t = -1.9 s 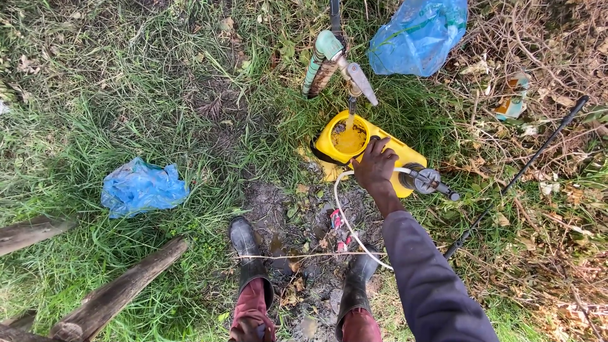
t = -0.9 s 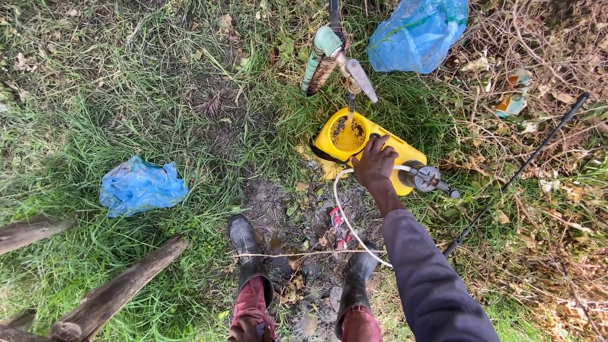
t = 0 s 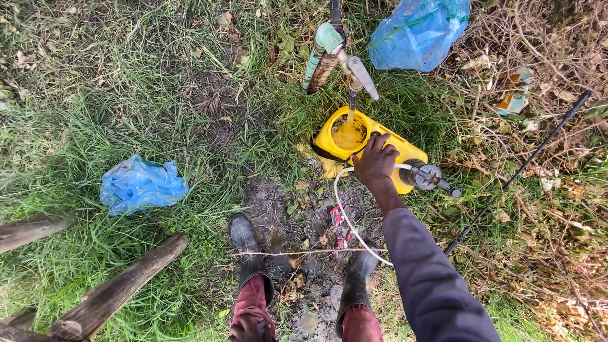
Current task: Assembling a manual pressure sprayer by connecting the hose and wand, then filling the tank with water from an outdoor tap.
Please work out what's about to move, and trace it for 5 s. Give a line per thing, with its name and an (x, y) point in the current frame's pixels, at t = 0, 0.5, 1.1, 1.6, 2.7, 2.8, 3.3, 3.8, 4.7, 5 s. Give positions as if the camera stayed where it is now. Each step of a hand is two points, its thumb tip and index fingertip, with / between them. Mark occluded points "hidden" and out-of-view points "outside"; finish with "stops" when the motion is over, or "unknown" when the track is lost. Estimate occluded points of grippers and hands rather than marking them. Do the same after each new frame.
right hand: (351, 157)/(376, 135) (361, 137)/(381, 126) (346, 77)/(360, 65) (343, 82)/(355, 72) (350, 94)/(355, 69) (349, 100)/(353, 74) (347, 91)/(356, 69) (349, 90)/(358, 67) (343, 95)/(352, 70) (343, 95)/(353, 76)

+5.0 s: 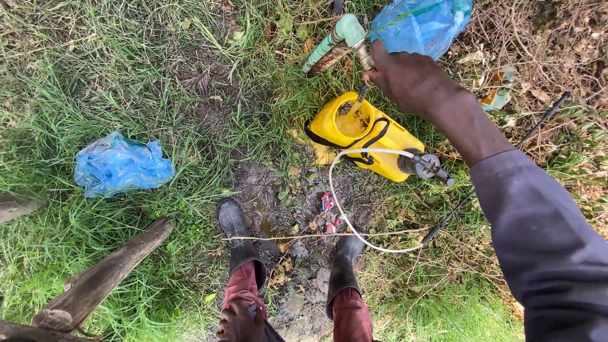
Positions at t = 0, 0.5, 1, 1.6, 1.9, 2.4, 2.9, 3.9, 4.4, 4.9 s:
right hand: (365, 78)/(374, 58) (360, 77)/(378, 69) (360, 59)/(372, 48) (372, 68)/(386, 59) (379, 67)/(393, 58) (375, 72)/(388, 61) (385, 64)/(385, 54) (392, 62)/(388, 58) (391, 61)/(386, 56) (391, 59)/(383, 54)

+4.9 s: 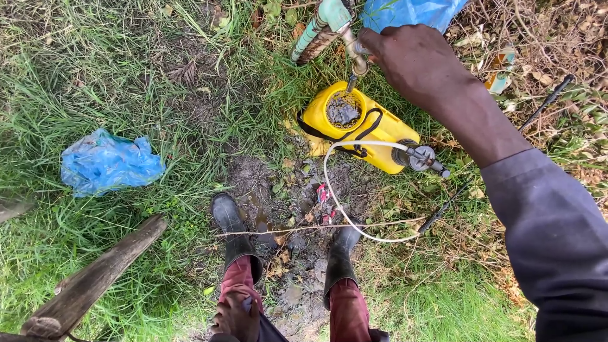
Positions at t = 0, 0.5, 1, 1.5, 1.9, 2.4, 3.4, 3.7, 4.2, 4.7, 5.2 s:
metal tap lever: (364, 47) (363, 45) (363, 45) (362, 49) (364, 47) (359, 51) hidden hidden hidden hidden (348, 47)
black lid with white strainer and clear cup: hidden hidden hidden hidden hidden hidden outside outside outside outside (149, 286)
left hand: (260, 297)/(227, 298) (260, 297)/(225, 296) (259, 298)/(225, 296) (259, 297)/(226, 298) (260, 296)/(226, 296) (259, 297)/(227, 297) (245, 300)/(233, 295) (189, 339)/(195, 338) outside outside (136, 284)/(130, 261)
right hand: (379, 48)/(372, 43) (380, 51)/(371, 37) (376, 49)/(368, 39) (373, 51)/(365, 39) (371, 60)/(370, 41) (381, 51)/(364, 40) (337, 25)/(303, 22) unknown

